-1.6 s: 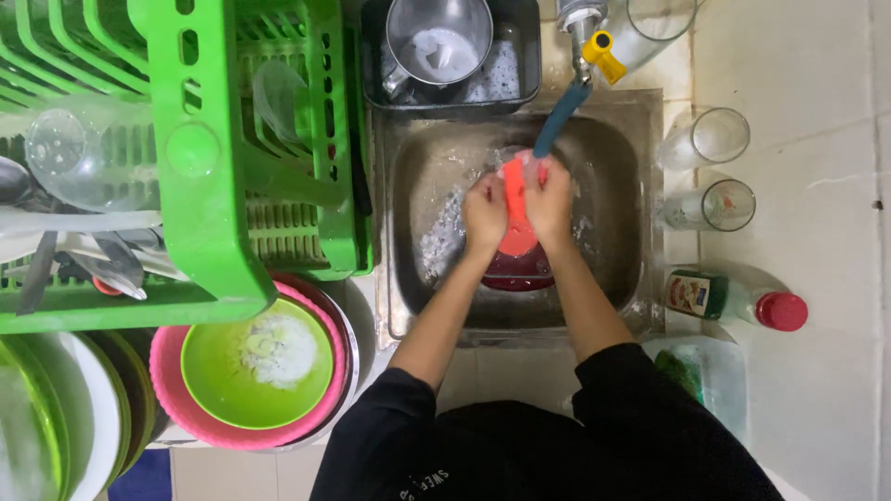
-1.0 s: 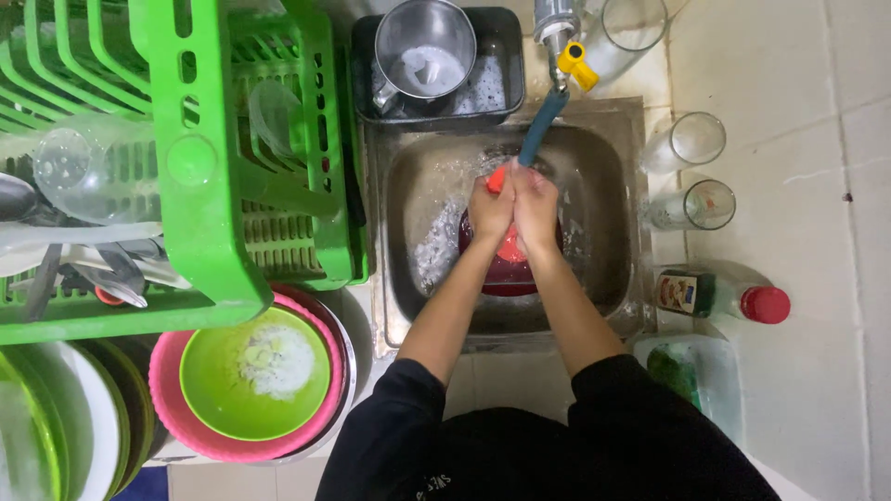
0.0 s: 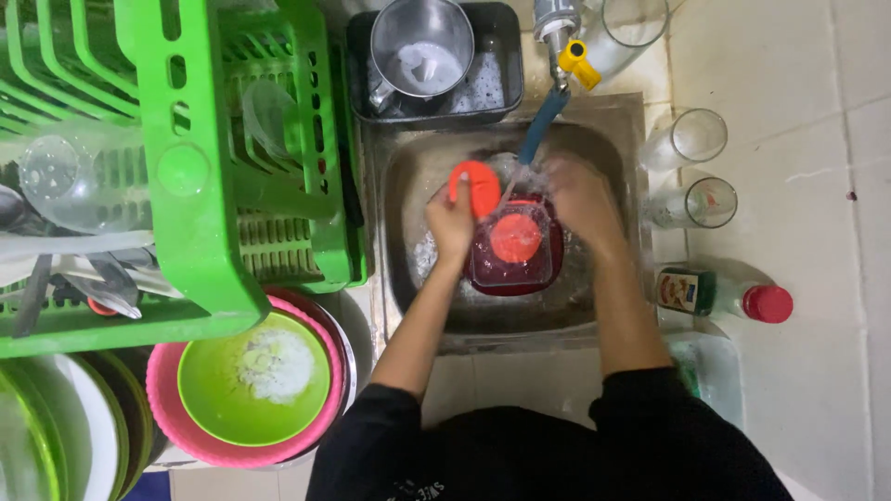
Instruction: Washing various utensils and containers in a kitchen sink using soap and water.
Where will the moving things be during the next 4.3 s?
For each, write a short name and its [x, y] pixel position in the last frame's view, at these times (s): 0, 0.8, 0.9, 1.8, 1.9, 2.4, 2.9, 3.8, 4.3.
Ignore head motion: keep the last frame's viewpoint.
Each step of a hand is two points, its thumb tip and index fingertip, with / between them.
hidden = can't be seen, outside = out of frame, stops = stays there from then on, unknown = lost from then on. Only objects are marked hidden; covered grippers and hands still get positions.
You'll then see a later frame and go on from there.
small orange round lid: [473, 188] [482, 197] [515, 191] [507, 191] [505, 188] [513, 172] [502, 184] [311, 142] [222, 180]
left hand: [463, 177]/[470, 187] [485, 200]/[485, 198] [513, 198]/[513, 183] [483, 172]/[492, 182] [490, 185]/[498, 192] [512, 166]/[494, 174] [496, 195]/[488, 195] [448, 297]/[462, 290] [490, 265]/[489, 248]
right hand: [548, 173]/[545, 176] [612, 108]/[572, 129] [530, 179]/[513, 180] [522, 172]/[513, 153] [515, 168]/[514, 162] [526, 161]/[525, 165] [523, 156]/[512, 176] [74, 254]/outside [514, 243]/[533, 195]

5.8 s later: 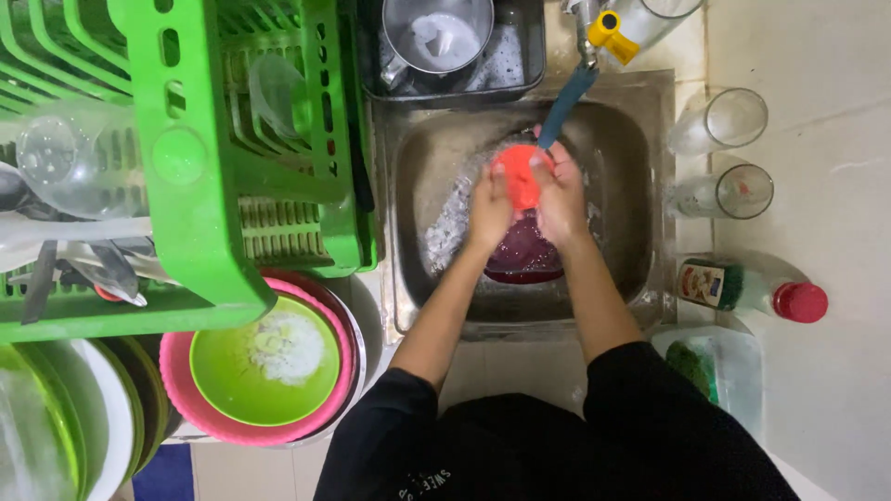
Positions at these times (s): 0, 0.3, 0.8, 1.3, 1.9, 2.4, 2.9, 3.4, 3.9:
small orange round lid with knob: [522, 177] [513, 184] [529, 182] [511, 177] [528, 177] [512, 175] [506, 189] [471, 197] [148, 174]
left hand: [497, 166]/[509, 176] [491, 169]/[511, 187] [518, 161]/[510, 165] [508, 174]/[507, 155] [518, 163]/[520, 169] [496, 163]/[503, 171] [487, 175]/[489, 179] [447, 284]/[413, 240] [441, 333]/[451, 322]
right hand: [529, 157]/[529, 139] [531, 157]/[517, 147] [536, 157]/[524, 154] [535, 151]/[524, 151] [534, 154]/[528, 147] [530, 154]/[519, 147] [522, 156]/[501, 164] [479, 207]/[458, 165] [244, 262]/[81, 191]

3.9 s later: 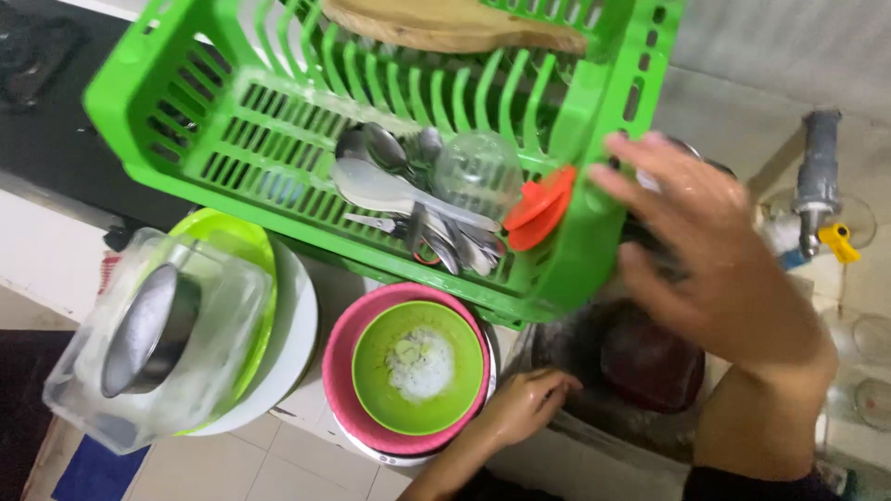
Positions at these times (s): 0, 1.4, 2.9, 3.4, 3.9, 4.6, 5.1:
larger orange round lid: hidden [620, 320] [637, 303] [647, 295] [625, 290] [640, 305] [605, 302]
left hand: [563, 390]/[575, 385] [599, 289]/[619, 322] [630, 284]/[637, 287] [635, 289]/[623, 281] [637, 290]/[629, 282] [630, 287]/[633, 289] [607, 304]/[617, 294]
right hand: [612, 260]/[582, 179] [640, 326]/[637, 319] [658, 288]/[656, 284] [655, 283]/[652, 281] [655, 279]/[638, 275] [653, 288]/[650, 281] [633, 288]/[620, 300]

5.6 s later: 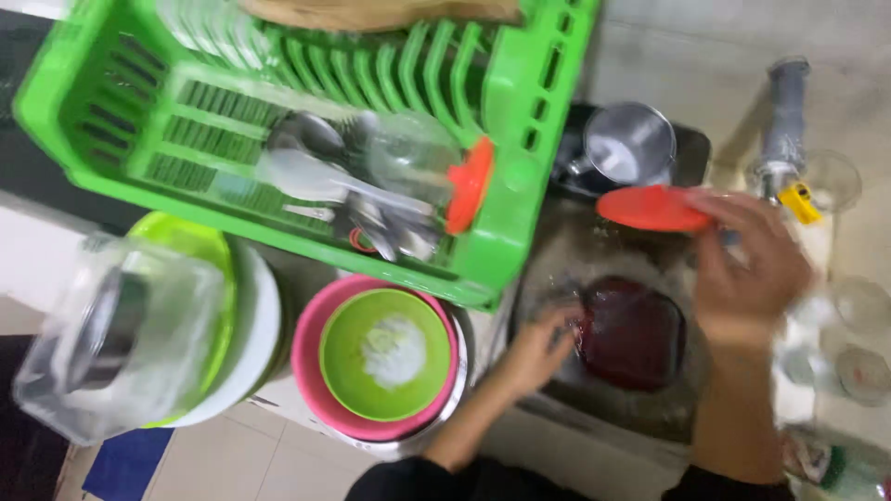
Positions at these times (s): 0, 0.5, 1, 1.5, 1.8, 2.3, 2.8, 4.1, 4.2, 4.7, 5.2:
larger orange round lid: [654, 209] [473, 136] stops
teal translucent square container: [631, 333] [631, 333] [602, 331] [617, 317] [620, 321] [600, 311] [601, 309] [628, 281] [619, 288] [620, 290] [637, 283]
left hand: [574, 334]/[579, 311] [561, 366]/[573, 358] [566, 336]/[562, 331] [586, 315]/[587, 316] [590, 317]/[577, 285] [589, 307]/[567, 279] [615, 323]/[581, 275] [620, 258]/[593, 248] [623, 272]/[572, 257] [610, 267]/[578, 261] [608, 252]/[602, 250]
right hand: [704, 218]/[697, 195] [618, 208]/[589, 161] [643, 342]/[655, 325] [667, 331]/[677, 311] [607, 324]/[609, 303] [580, 327]/[580, 319] [635, 292]/[600, 293] [644, 296]/[684, 276] [647, 270]/[684, 251] [642, 256]/[656, 242] [662, 283]/[684, 258]

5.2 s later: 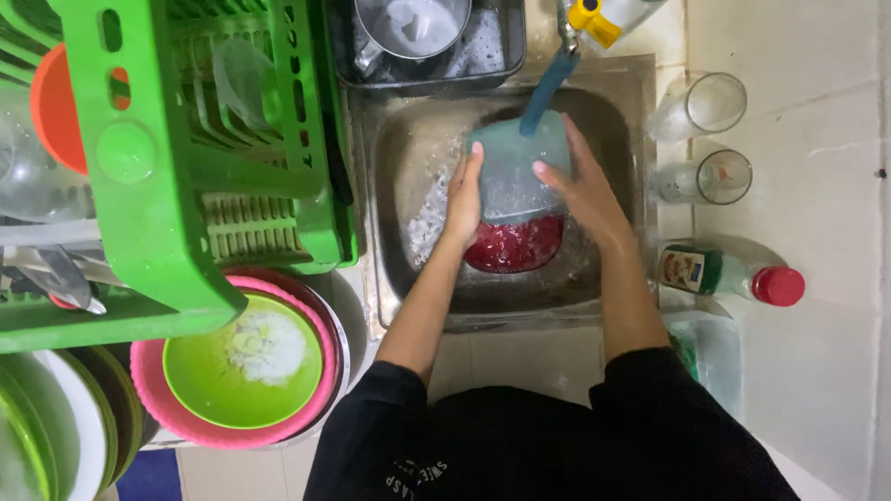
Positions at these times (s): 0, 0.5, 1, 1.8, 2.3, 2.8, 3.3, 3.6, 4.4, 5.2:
teal translucent square container: [519, 168] [495, 192] [504, 199] [533, 178] [539, 167] [526, 168] [510, 181] [505, 184] [506, 183] [529, 166]
left hand: [474, 146]/[481, 141] [448, 163]/[468, 183] [486, 195]/[476, 206] [506, 179]/[482, 136] [502, 178]/[484, 148] [488, 205]/[482, 166] [480, 189]/[464, 198] [479, 191]/[468, 201] [470, 195]/[482, 182] [515, 157]/[490, 135]
right hand: [536, 162]/[557, 120] [523, 141]/[510, 148] [560, 159]/[503, 180] [574, 229]/[592, 152] [570, 214]/[601, 144] [555, 194]/[590, 149] [485, 204]/[480, 178] [485, 201]/[487, 201] [554, 195]/[529, 174] [572, 151]/[562, 144]

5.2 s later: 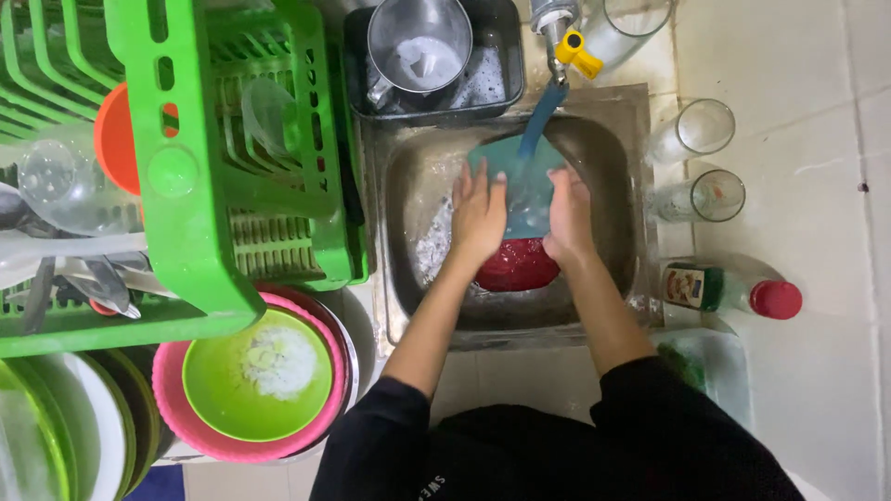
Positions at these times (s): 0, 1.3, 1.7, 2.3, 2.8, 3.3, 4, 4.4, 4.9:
teal translucent square container: [517, 186] [504, 202] [511, 207] [507, 199] [471, 198] [451, 211] [201, 90] stops
dark red plastic container: [515, 262] [515, 262] [515, 262] [515, 262] [515, 262] [515, 262] [515, 262] [515, 262] [504, 232]
left hand: [502, 178]/[479, 158] [487, 279]/[521, 237] [435, 243]/[420, 215] [463, 209]/[468, 203] [484, 244]/[421, 189] [447, 272]/[468, 248] [437, 331]/[438, 314] [489, 281]/[467, 260] [467, 256]/[468, 247]
right hand: [556, 171]/[546, 165] [529, 213]/[545, 170] [559, 188]/[526, 193] [548, 193]/[537, 164] [497, 182]/[481, 177] [470, 233]/[470, 191] [298, 126]/[295, 108] [462, 191]/[456, 184] [553, 238]/[548, 221]

